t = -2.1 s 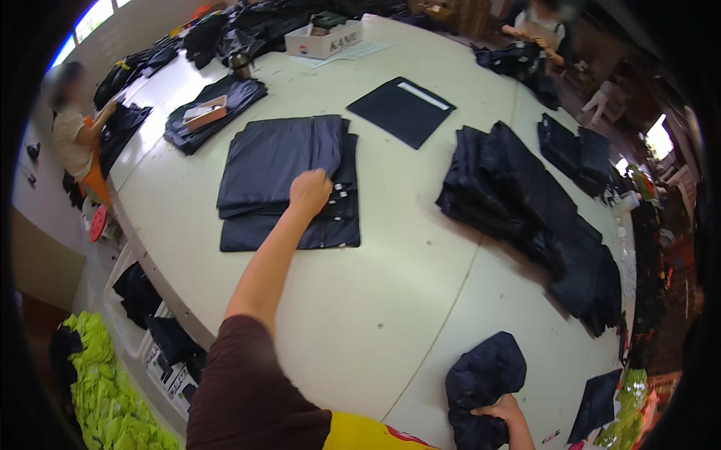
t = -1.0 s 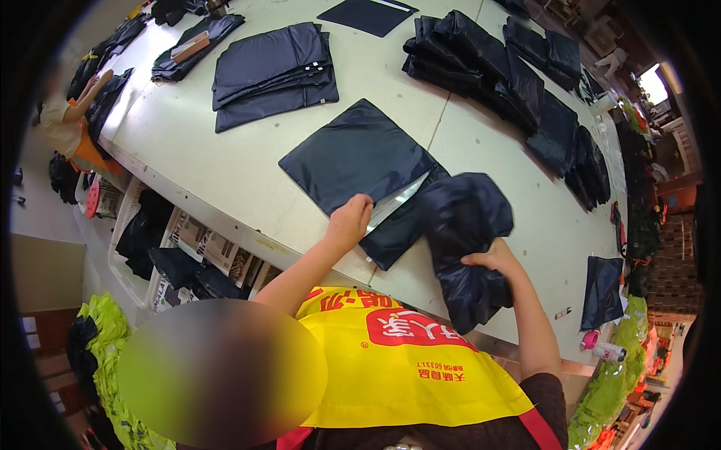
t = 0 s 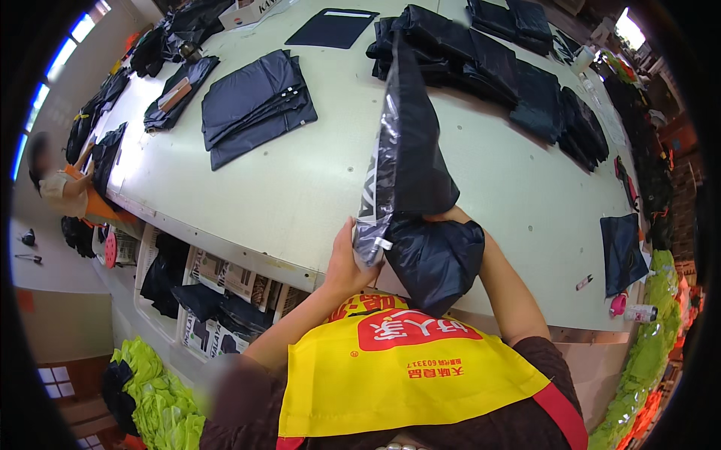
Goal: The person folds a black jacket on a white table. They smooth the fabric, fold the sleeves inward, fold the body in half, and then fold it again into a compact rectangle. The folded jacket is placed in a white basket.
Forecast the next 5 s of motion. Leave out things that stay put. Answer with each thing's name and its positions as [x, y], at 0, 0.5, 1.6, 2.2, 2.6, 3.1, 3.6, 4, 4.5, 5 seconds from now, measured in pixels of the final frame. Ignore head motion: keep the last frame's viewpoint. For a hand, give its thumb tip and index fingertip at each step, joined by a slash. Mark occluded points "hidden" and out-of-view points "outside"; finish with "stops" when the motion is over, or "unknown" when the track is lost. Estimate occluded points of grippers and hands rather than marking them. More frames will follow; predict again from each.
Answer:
dark packaging pouch with printed clear front: [400, 157] [416, 204] [408, 185] [402, 185] [385, 183] [390, 179] [378, 177] [389, 188] [396, 198] [391, 182]
folded dark navy garment bundle: [434, 250] [442, 256] [434, 223] [436, 225] [444, 223] [456, 211] [449, 209] [445, 224] [393, 246] [370, 208]
left hand: [377, 258]/[356, 221] [361, 292]/[361, 282] [402, 272]/[398, 267] [397, 216]/[400, 203] [413, 214]/[410, 208] [415, 234]/[409, 233] [413, 227]/[412, 223] [400, 234]/[405, 213] [363, 222]/[368, 206] [386, 252]/[382, 243]
right hand: [420, 219]/[413, 210] [431, 191]/[416, 189] [406, 236]/[390, 217] [411, 253]/[400, 230] [400, 218]/[399, 203] [387, 189]/[390, 168] [373, 190]/[378, 166] [382, 185]/[385, 162] [411, 258]/[396, 238] [409, 224]/[391, 192]

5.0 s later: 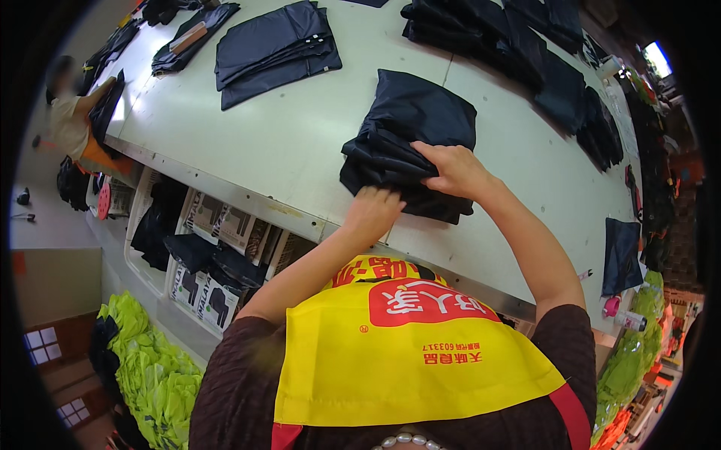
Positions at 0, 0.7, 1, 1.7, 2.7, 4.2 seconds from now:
dark packaging pouch with printed clear front: [417, 135] [403, 139] [400, 143] [405, 149] [396, 163] [397, 162]
folded dark navy garment bundle: [392, 157] [393, 178] [389, 181] [404, 164] hidden hidden
left hand: [402, 207]/[398, 197] [369, 217]/[363, 211] [396, 233]/[390, 228] [440, 221]/[436, 218] [391, 217]/[385, 214] [410, 213]/[406, 206]
right hand: [430, 180]/[416, 144] [405, 207]/[382, 187] [391, 190]/[373, 185] [430, 205]/[429, 201] [422, 198]/[423, 195] [422, 203]/[433, 209]

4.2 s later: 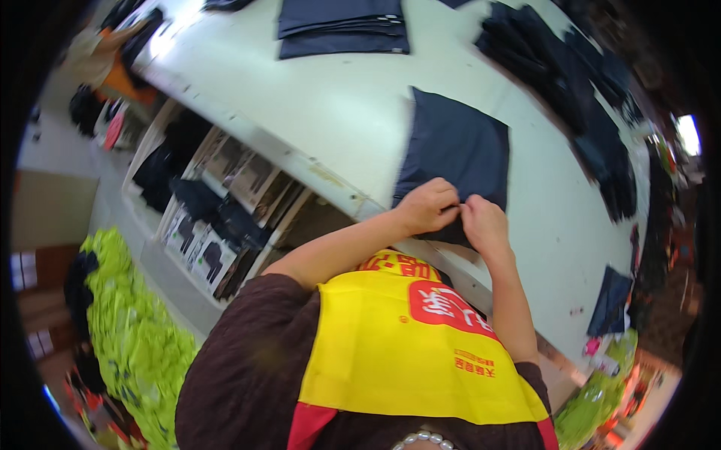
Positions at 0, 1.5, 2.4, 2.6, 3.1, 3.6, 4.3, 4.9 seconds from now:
dark packaging pouch with printed clear front: [454, 160] [271, 260] hidden hidden hidden hidden hidden hidden
black hooded rain jacket: hidden hidden hidden hidden [430, 376] [429, 369] [464, 367] [497, 416]
left hand: [454, 210]/[453, 203] [248, 303]/[255, 293] [305, 245]/[303, 243] [335, 244]/[335, 237] [496, 319]/[512, 312] [506, 322]/[531, 301] [500, 316]/[528, 306] [490, 367]/[476, 375]
right hand: [466, 205]/[473, 212] [270, 244]/[276, 226] [356, 257]/[357, 250] [387, 292]/[390, 288] [389, 364]/[388, 366] [425, 353]/[426, 353] [442, 376]/[441, 373] [449, 426]/[461, 397]

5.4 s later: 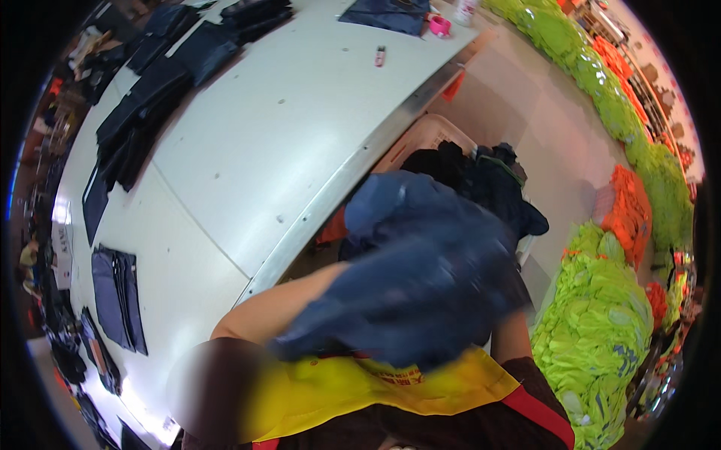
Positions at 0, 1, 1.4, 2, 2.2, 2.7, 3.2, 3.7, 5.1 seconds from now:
black hooded rain jacket: [417, 276] [336, 193] [188, 247] [207, 240] [205, 240] [208, 251] [217, 239] [216, 237] [204, 204]
left hand: [399, 220]/[413, 220] [237, 326]/[227, 296] [151, 319]/[150, 322] [227, 332]/[218, 345] [224, 344]/[217, 346] [219, 389]/[210, 389] [302, 314]/[279, 295] [263, 262]/[233, 269] [166, 246]/[159, 251]
right hand: [473, 228]/[465, 235] [502, 10]/[485, 11] [163, 116]/[163, 109] [323, 217]/[307, 208] [315, 195]/[309, 191] [260, 56]/[259, 48] [331, 233]/[293, 204] [341, 219]/[303, 207] [369, 64]/[392, 60]

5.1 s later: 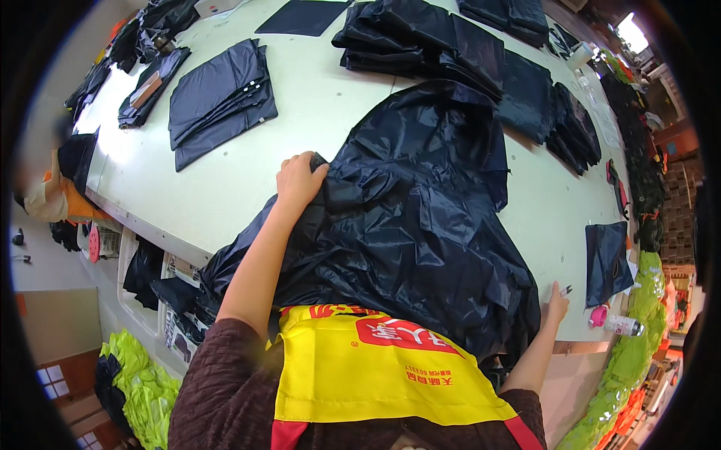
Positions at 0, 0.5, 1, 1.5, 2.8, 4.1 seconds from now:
black hooded rain jacket: [400, 231] [400, 218] [384, 216] [391, 218] [436, 220] [402, 264]
pink thread snips: [564, 291] [567, 238] [374, 130] [365, 120] [533, 174] [535, 216]
left hand: [323, 168]/[312, 156] [346, 145]/[343, 142] [354, 147]/[351, 148] [355, 149]/[351, 149] [446, 103]/[451, 62] [405, 306]/[415, 281]
right hand: [556, 284]/[562, 298] [571, 238]/[558, 231] [379, 136]/[390, 135] [376, 122]/[388, 126] [513, 176]/[510, 177] [421, 288]/[412, 281]

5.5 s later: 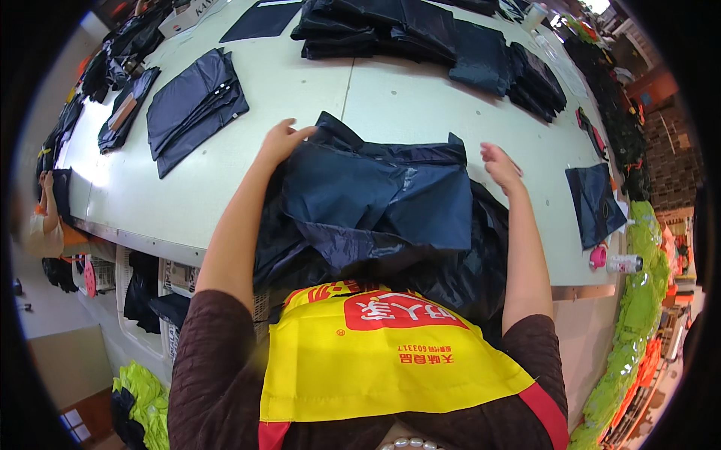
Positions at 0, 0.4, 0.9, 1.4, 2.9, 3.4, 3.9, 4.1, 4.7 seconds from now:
black hooded rain jacket: [377, 214] [365, 209] [374, 199] [371, 212] [380, 223] [371, 210] stops
left hand: [307, 133]/[290, 126] [302, 125]/[294, 132] [275, 176]/[292, 150] [300, 198]/[306, 194] [410, 240]/[417, 204] [399, 242]/[405, 223] [321, 182]/[316, 167] [349, 202]/[369, 187] [381, 220]/[375, 195]
right hand: [479, 163]/[474, 147] [454, 154]/[453, 157] [497, 145]/[494, 122] [426, 192]/[419, 161] [480, 217]/[491, 216] [421, 211]/[422, 193] [402, 201]/[404, 177] [403, 201]/[404, 176] [397, 215]/[395, 179]

